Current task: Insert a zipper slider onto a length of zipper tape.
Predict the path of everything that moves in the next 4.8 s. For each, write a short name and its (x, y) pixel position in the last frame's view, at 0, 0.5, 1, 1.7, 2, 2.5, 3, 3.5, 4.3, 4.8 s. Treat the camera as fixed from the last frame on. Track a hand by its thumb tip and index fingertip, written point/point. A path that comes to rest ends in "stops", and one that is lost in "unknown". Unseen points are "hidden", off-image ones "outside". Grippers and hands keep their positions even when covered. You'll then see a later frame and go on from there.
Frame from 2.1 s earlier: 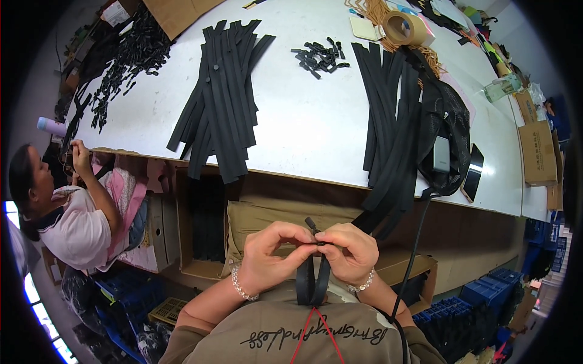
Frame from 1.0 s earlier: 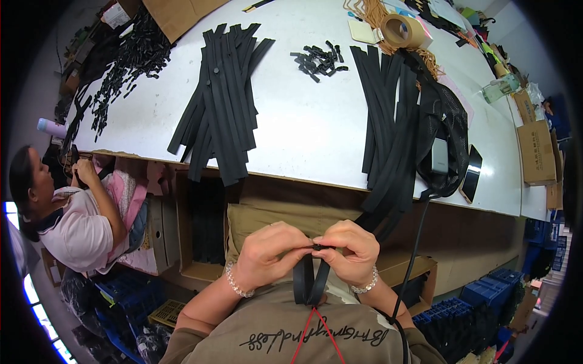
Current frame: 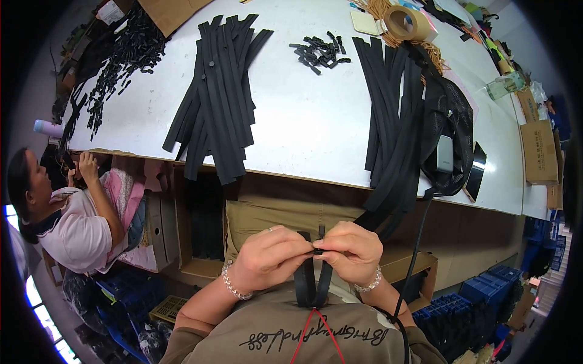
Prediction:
black zipper tape: (312, 293) (309, 288) (313, 264) (312, 248) (311, 249) (309, 247) (310, 268) (312, 252) (310, 250) (312, 271)
black zipper slider: (318, 249) (317, 240) (319, 201) (319, 187) (319, 189) (322, 187) (323, 205) (319, 193) (319, 190) (324, 208)
left hand: (305, 252)/(308, 249) (307, 248)/(308, 243) (313, 206)/(314, 209) (312, 191)/(312, 190) (311, 191)/(313, 191) (315, 186)/(316, 189) (315, 211)/(313, 207) (313, 195)/(316, 194) (313, 189)/(315, 192) (317, 211)/(315, 204)
right hand: (317, 255)/(321, 245) (315, 246)/(317, 235) (329, 206)/(326, 208) (327, 191)/(323, 193) (327, 192)/(324, 194) (331, 188)/(326, 191) (329, 210)/(332, 204) (329, 196)/(325, 196) (327, 191)/(323, 193) (331, 214)/(333, 208)

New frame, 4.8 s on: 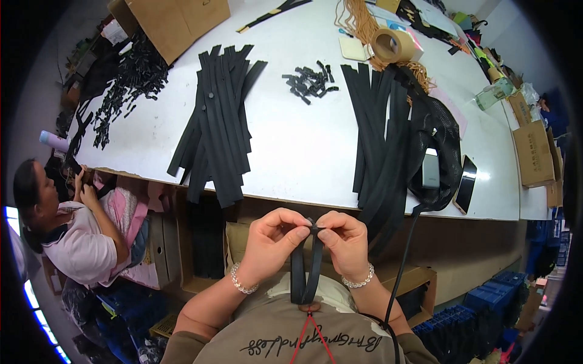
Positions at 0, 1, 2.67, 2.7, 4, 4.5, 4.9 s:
black zipper tape: (303, 285) (320, 246) (309, 248) (309, 249) (304, 225) (292, 206) (185, 96)
black zipper slider: (313, 228) (306, 185) (304, 239) (304, 240) (295, 211) (223, 129) (181, 78)
left hand: (306, 231)/(305, 225) (307, 173)/(300, 186) (262, 184)/(284, 187) (270, 190)/(286, 185) (283, 190)/(298, 201) (263, 170)/(276, 180) (179, 47)/(188, 58)
right hand: (320, 233)/(322, 228) (308, 191)/(302, 190) (306, 245)/(301, 244) (306, 246)/(302, 245) (303, 219)/(300, 219) (308, 223)/(304, 215) (346, 200)/(342, 190)

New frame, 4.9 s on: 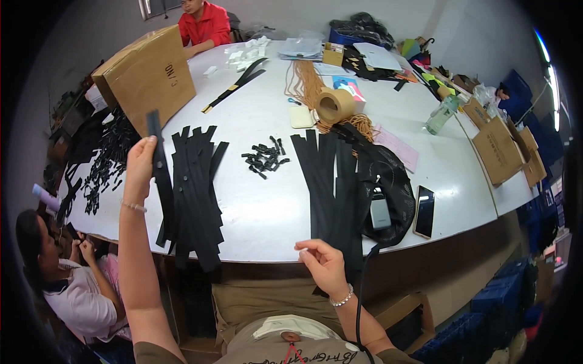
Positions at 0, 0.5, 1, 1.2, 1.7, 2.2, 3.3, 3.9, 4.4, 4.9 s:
black zipper tape: (163, 180) (175, 185) (171, 197) stops
black zipper tape: hidden (328, 193) (254, 200) (239, 229) (258, 268) (282, 262) (266, 276) (275, 298) stops
left hand: (154, 138)/(162, 147) (184, 182)/(175, 171) (265, 207)/(256, 182) (226, 207)/(249, 201) (261, 259)/(284, 268) (277, 285)/(290, 283) (256, 256)/(258, 259) (274, 278)/(275, 279) (275, 275)/(273, 280) (271, 255)/(278, 273)
right hand: (305, 254)/(299, 247) (324, 195)/(333, 187) (293, 222)/(285, 205) (280, 245)/(277, 229) (281, 234)/(272, 228) (320, 215)/(314, 210) (272, 296)/(260, 296) (280, 254)/(280, 262) stops

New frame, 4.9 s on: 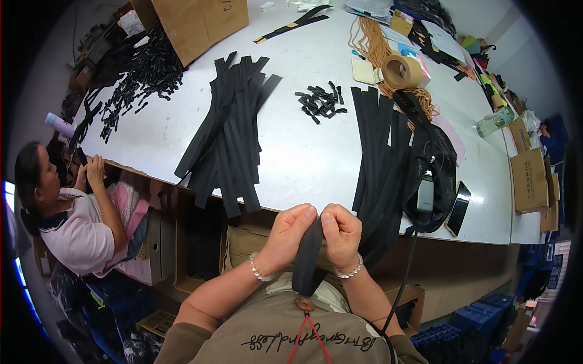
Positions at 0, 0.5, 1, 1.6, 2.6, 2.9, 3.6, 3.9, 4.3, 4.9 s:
black zipper tape: (307, 259) (312, 250) (336, 223) (333, 226) (338, 260) (335, 259) (339, 269) stops
black zipper slider: hidden hidden hidden (312, 114) (331, 203) (324, 211) (316, 212) (321, 216) (323, 219) hidden
left hand: (316, 210)/(317, 232) (285, 185)/(299, 200) (312, 144)/(315, 144) (304, 116)/(305, 115) (319, 210)/(322, 201) (321, 214)/(328, 203) (313, 210)/(323, 204) (314, 213)/(326, 212) (316, 218)/(329, 214) (318, 222)/(328, 220)
right hand: (323, 215)/(321, 225) (340, 207)/(331, 206) (338, 186)/(337, 185) (333, 190)/(334, 189) (340, 222)/(337, 219) (335, 217)/(330, 212) (327, 225)/(316, 228) (325, 226)/(316, 232) (329, 228)/(319, 235) (329, 230)/(320, 239)

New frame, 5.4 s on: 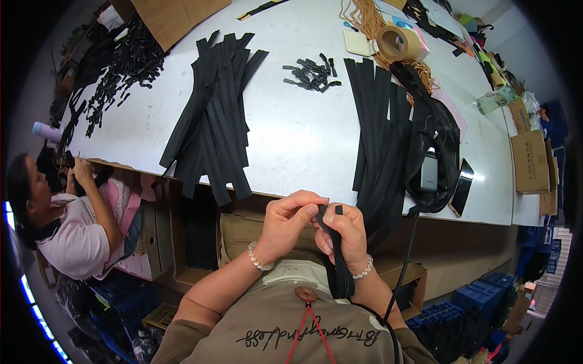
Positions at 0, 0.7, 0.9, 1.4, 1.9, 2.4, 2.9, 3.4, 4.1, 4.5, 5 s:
black zipper tape: (340, 261) (338, 261) (338, 260) (339, 262) (335, 261) (322, 255) (325, 255) (316, 265) (316, 270) (309, 271) (312, 274)
black zipper slider: hidden hidden hidden hidden hidden (319, 197) (318, 196) (314, 204) (317, 213) (312, 208) (314, 215)
left hand: (316, 208)/(326, 202) (314, 207)/(324, 203) (315, 208)/(325, 204) (316, 210)/(324, 209) (317, 209)/(325, 207) (310, 197)/(323, 189) (311, 205)/(319, 190) (306, 205)/(317, 198) (308, 214)/(320, 210) (303, 209)/(315, 205) (308, 214)/(319, 212)
right hand: (329, 215)/(325, 230) (327, 215)/(325, 230) (327, 215)/(326, 230) (329, 216)/(326, 231) (326, 214)/(325, 228) (326, 208)/(324, 210) (340, 206)/(331, 211) (326, 214)/(330, 224) (322, 223)/(332, 231) (317, 221)/(320, 227) (318, 226)/(325, 232)

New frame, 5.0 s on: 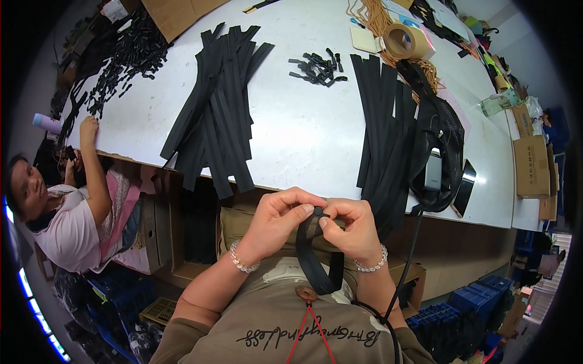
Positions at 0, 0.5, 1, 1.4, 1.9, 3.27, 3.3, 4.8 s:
black zipper tape: (314, 270) (314, 271) (314, 262) (314, 263) (313, 268) (311, 260) (311, 260) (319, 258)
black zipper slider: (318, 210) (319, 212) (312, 194) (313, 198) (314, 205) (306, 200) stops
left hand: (312, 209)/(323, 207) (310, 212)/(322, 208) (304, 194)/(315, 188) (307, 197)/(317, 193) (308, 203)/(316, 200) (297, 200)/(305, 195) (297, 201)/(305, 195) (297, 203)/(303, 200)
right hand: (322, 222)/(329, 227) (324, 223)/(332, 227) (323, 204)/(317, 212) (322, 209)/(325, 221) (319, 215)/(324, 224) (315, 212)/(311, 216) (314, 212)/(311, 218) (315, 216)/(317, 221)

